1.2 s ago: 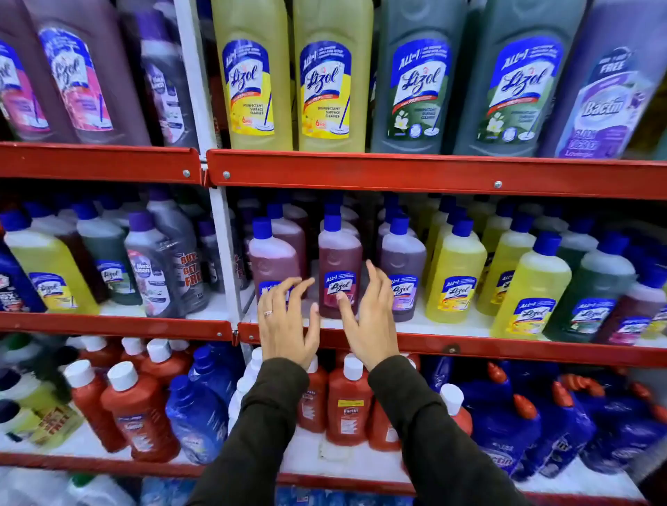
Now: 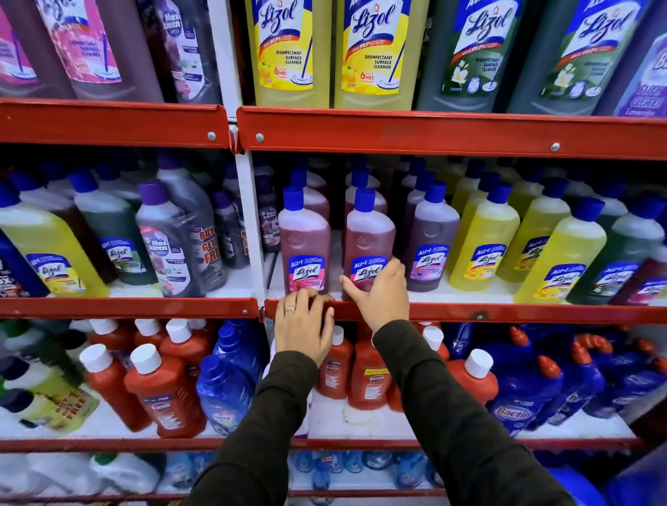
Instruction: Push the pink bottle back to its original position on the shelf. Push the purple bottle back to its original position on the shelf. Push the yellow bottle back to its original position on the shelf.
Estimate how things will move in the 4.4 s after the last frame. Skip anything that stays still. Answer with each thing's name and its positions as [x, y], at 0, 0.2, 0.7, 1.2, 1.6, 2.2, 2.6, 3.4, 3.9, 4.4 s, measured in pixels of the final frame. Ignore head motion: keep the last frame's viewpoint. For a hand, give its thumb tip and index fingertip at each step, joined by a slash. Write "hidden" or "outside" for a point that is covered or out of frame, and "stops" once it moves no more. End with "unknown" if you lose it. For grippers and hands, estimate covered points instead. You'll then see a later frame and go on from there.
yellow Lizol bottle with blue cap: [487, 240] [487, 240] [487, 240] [487, 240] [487, 240] [488, 240] [496, 249] [507, 253] stops
left hand: [326, 312]/[320, 305] [328, 314]/[321, 303] [329, 317]/[322, 304] [328, 312]/[319, 304] [330, 313]/[319, 304] [326, 311]/[316, 307] [328, 309]/[318, 305] [499, 280]/[464, 257] [494, 281]/[471, 253] [446, 292]/[431, 254]
right hand: [343, 275]/[385, 263] [344, 277]/[385, 261] [399, 258]/[455, 244] [403, 271]/[454, 253] [414, 268]/[464, 250] [457, 261]/[508, 249] [464, 272]/[518, 257] [528, 262]/[510, 257] [537, 261]/[504, 262] [486, 278]/[476, 260]

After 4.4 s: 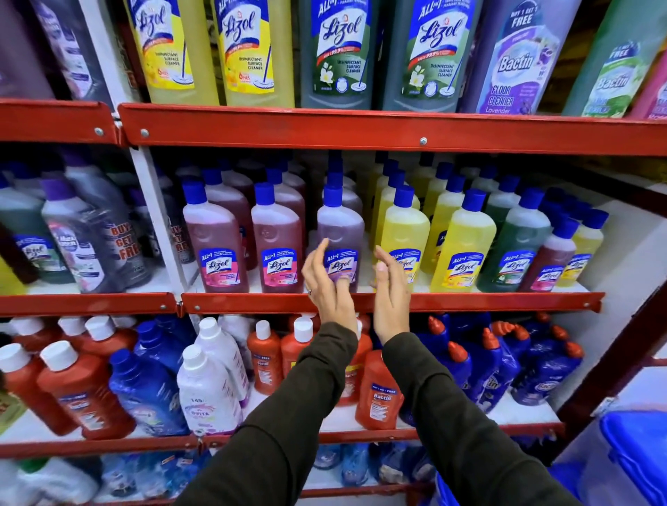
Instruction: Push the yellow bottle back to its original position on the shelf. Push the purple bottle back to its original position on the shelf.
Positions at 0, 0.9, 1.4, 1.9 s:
left hand: [342, 279]/[329, 244] [321, 268]/[316, 250] [267, 253]/[249, 238] [276, 262]/[256, 240]
right hand: [380, 265]/[376, 250] [360, 269]/[363, 255] [289, 270]/[303, 252] [288, 269]/[303, 253]

